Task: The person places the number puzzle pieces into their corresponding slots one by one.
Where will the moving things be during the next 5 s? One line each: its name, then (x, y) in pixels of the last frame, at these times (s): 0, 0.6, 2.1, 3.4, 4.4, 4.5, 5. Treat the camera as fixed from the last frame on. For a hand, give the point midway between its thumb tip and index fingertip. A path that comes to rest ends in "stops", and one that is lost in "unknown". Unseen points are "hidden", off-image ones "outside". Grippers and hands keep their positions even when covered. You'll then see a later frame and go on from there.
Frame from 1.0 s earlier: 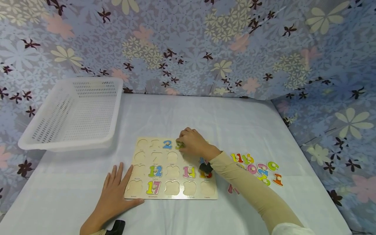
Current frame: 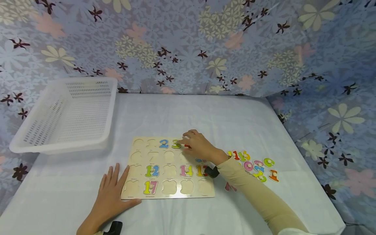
green and yellow number 16 puzzle piece: (244, 156) (244, 156) (244, 154) (133, 185) (128, 186) stops
right hand: (185, 146) (190, 143) (243, 155) (140, 186) (130, 183) (131, 185) (134, 182)

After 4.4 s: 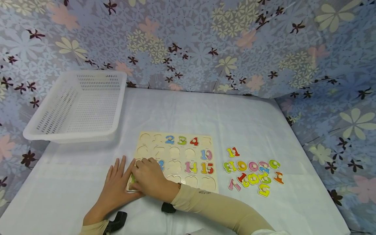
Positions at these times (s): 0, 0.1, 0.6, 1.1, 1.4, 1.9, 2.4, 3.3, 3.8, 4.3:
yellow and red number 11 puzzle piece: (233, 152) (233, 152) (233, 152) (233, 152) (233, 151) (232, 151) (233, 152) (179, 154) (142, 164) (137, 165)
right hand: (137, 176) (138, 178) (141, 176) (178, 158) (217, 145) (234, 151) (234, 153) (181, 154) (147, 164) (143, 164)

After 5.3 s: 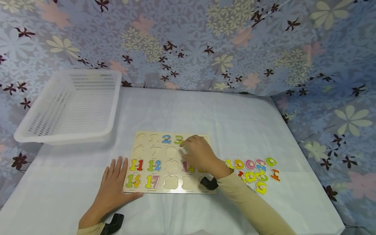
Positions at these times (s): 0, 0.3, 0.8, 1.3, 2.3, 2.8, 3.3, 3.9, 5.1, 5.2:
orange-yellow number 9 puzzle piece: (239, 164) (239, 164) (239, 163) (239, 162) (191, 149) (186, 151) stops
right hand: (187, 151) (223, 153) (242, 165) (241, 165) (195, 150) (189, 153) (189, 153) (187, 150) (189, 154) (189, 154)

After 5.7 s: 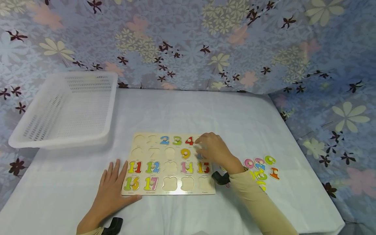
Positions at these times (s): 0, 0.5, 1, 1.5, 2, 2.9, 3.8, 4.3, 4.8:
green number 6 puzzle piece: (270, 160) (270, 160) (271, 159) (270, 154) (184, 148) (135, 153) stops
right hand: (201, 147) (266, 154) (271, 160) (268, 155) (188, 148) (140, 155) (140, 152) (139, 151) (166, 152)

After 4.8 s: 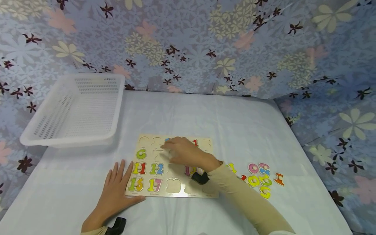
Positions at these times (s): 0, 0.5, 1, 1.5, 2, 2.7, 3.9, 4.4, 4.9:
yellow and green number 13 puzzle piece: (231, 168) (231, 168) (230, 169) (206, 168) (174, 172) stops
right hand: (171, 153) (229, 162) (231, 170) (210, 168) (180, 172) (180, 170) (176, 168) (222, 156) (253, 168)

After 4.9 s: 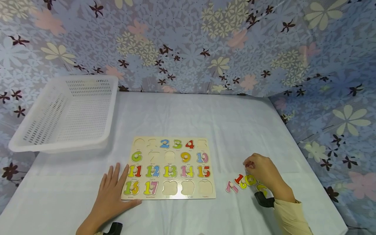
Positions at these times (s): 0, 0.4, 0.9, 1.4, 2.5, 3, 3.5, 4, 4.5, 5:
pink number 0 puzzle piece: (249, 165) (250, 167) (208, 144) (158, 137) (138, 143) stops
blue and pink number 20 puzzle piece: (261, 168) (261, 168) (261, 168) (261, 168) (261, 168) (261, 168) (261, 168) (261, 167) (261, 166) (223, 156)
right hand: (249, 167) (251, 168) (212, 144) (163, 136) (149, 141) (191, 145) (238, 153) (263, 165) (264, 164) (228, 155)

